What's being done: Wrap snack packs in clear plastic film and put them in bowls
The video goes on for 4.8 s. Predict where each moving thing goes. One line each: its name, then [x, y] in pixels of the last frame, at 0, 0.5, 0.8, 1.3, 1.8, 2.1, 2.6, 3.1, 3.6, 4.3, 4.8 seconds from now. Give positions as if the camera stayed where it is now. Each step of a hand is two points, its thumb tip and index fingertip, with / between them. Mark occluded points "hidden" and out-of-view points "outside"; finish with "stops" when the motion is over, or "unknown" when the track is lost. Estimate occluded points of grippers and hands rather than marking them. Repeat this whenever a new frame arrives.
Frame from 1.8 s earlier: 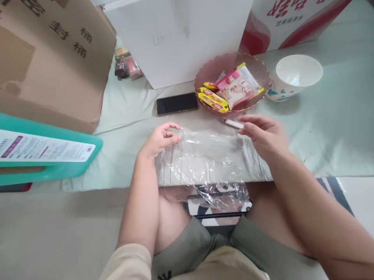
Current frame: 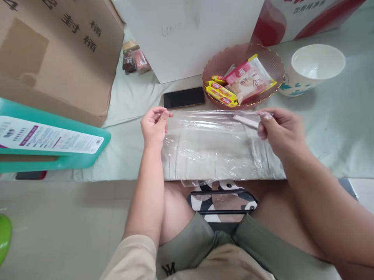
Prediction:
clear plastic film sheet: [210, 145] [222, 138] [218, 137] [228, 131] [230, 127] [235, 131] [219, 144] [211, 149] [223, 160] [223, 137] [227, 143]
left hand: [169, 108]/[165, 112] [190, 120]/[184, 123] [178, 108]/[175, 113] [185, 132]/[183, 118] [180, 122]/[178, 119] [177, 118]/[177, 120] [173, 117]/[177, 119] [180, 138]/[184, 118] [184, 128]/[185, 105] [218, 129]/[213, 126] [205, 122]/[204, 132]
right hand: [257, 114]/[254, 118] [283, 99]/[277, 106] [253, 119]/[255, 118] [267, 115]/[282, 121] unknown

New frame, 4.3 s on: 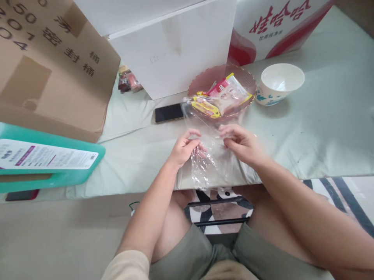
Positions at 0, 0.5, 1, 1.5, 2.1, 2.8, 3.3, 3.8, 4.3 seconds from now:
clear plastic film sheet: [209, 146] [212, 152] [212, 141] [209, 144] [209, 149] [187, 126] [283, 80] [279, 84] [279, 84]
left hand: [203, 140]/[200, 137] [190, 134]/[191, 143] [201, 145]/[200, 135] [194, 138]/[192, 137] [197, 149]/[200, 139] [195, 124]/[187, 115] [269, 79]/[286, 72] [295, 64]/[302, 64] [164, 134]/[148, 144]
right hand: [223, 142]/[220, 136] [233, 134]/[232, 135] [219, 140]/[221, 138] [219, 141]/[215, 138] [217, 154]/[214, 148] [220, 141]/[213, 141] [226, 138]/[218, 138] [227, 137]/[222, 139] [203, 152]/[213, 158]

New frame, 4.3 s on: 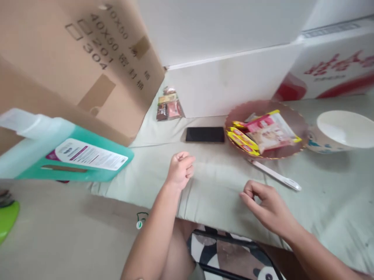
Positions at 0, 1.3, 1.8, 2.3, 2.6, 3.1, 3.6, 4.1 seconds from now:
clear plastic film wrapper: [174, 109] [212, 150] [214, 161] [222, 166] [220, 168] [216, 159] [231, 175] [243, 172]
small pink snack pack: [174, 109] [207, 151] [214, 162] [222, 168] [220, 170] [217, 161] [223, 173] [230, 172]
white utility knife: [276, 175] [276, 175] [270, 170] [242, 175] [236, 173] [284, 174] [291, 180] [291, 180]
left hand: [199, 160]/[179, 165] [180, 148]/[182, 148] [209, 155]/[206, 145] [221, 172]/[215, 147] [220, 171]/[213, 149] [216, 165]/[212, 162] [230, 180]/[230, 171] [222, 176]/[221, 172]
right hand: [239, 192]/[250, 204] [205, 151]/[208, 144] [269, 177]/[271, 169] [248, 180]/[240, 179] [243, 179]/[236, 181] [284, 177]/[278, 171] [253, 192]/[247, 195] [274, 187]/[271, 191]

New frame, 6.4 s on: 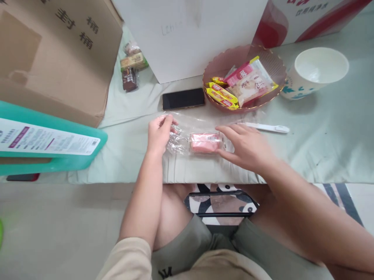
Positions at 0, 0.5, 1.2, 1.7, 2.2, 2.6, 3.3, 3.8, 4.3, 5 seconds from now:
clear plastic film wrapper: [199, 138] [204, 152] [200, 147] [208, 158] [211, 158] [211, 158] [215, 154] [225, 150] [218, 138] [224, 143]
small pink snack pack: [205, 142] [205, 142] [205, 149] [208, 152] [219, 107] [229, 67] stops
left hand: [172, 115]/[174, 123] [172, 116]/[174, 124] [179, 148]/[177, 148] [178, 136]/[174, 137] [178, 132]/[172, 134] [177, 133]/[172, 135] [178, 130]/[173, 130] [187, 131]/[180, 120] [183, 124]/[178, 124] [188, 128]/[184, 112]
right hand: [220, 144]/[216, 132] [227, 184]/[218, 190] [209, 155]/[202, 139] [218, 155]/[209, 148] unknown

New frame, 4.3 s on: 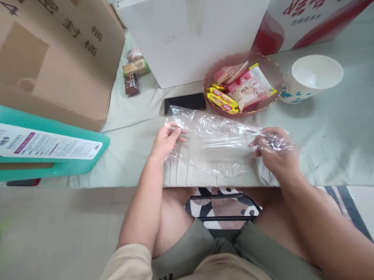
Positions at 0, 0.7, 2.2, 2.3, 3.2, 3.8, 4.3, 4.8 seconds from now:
clear plastic film wrapper: [219, 142] [225, 147] [237, 149] [234, 152] [211, 141] [216, 133] [223, 130] [219, 132]
left hand: [185, 128]/[179, 128] [190, 132]/[185, 116] [194, 124]/[188, 124] [192, 127]/[187, 129] [172, 117]/[168, 120] [170, 116]/[164, 120] [173, 117]/[166, 121] [169, 117]/[162, 120]

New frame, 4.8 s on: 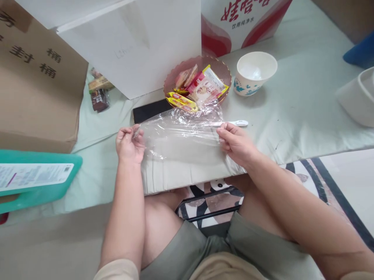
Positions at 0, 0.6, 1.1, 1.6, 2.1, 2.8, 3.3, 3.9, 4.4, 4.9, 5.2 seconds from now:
clear plastic film wrapper: [182, 135] [191, 132] [192, 134] [188, 149] [189, 157] [200, 157] [193, 157] [194, 171] [195, 146] stops
left hand: [136, 128]/[129, 132] [144, 131]/[139, 132] [144, 131]/[137, 130] [139, 135]/[132, 128] [145, 146]/[137, 138] [162, 165]/[158, 165] [164, 145]/[161, 133] [166, 149]/[160, 144] [156, 132]/[169, 130] [195, 147]/[193, 137] [190, 140]/[185, 138]
right hand: [214, 128]/[223, 133] [231, 136]/[240, 135] [241, 130]/[246, 128] [221, 135]/[223, 124] [228, 138]/[231, 127] [235, 148]/[233, 140] [218, 142]/[215, 132] [227, 154]/[226, 145] [200, 145]/[205, 146] [209, 135]/[207, 136] [204, 140]/[207, 133]

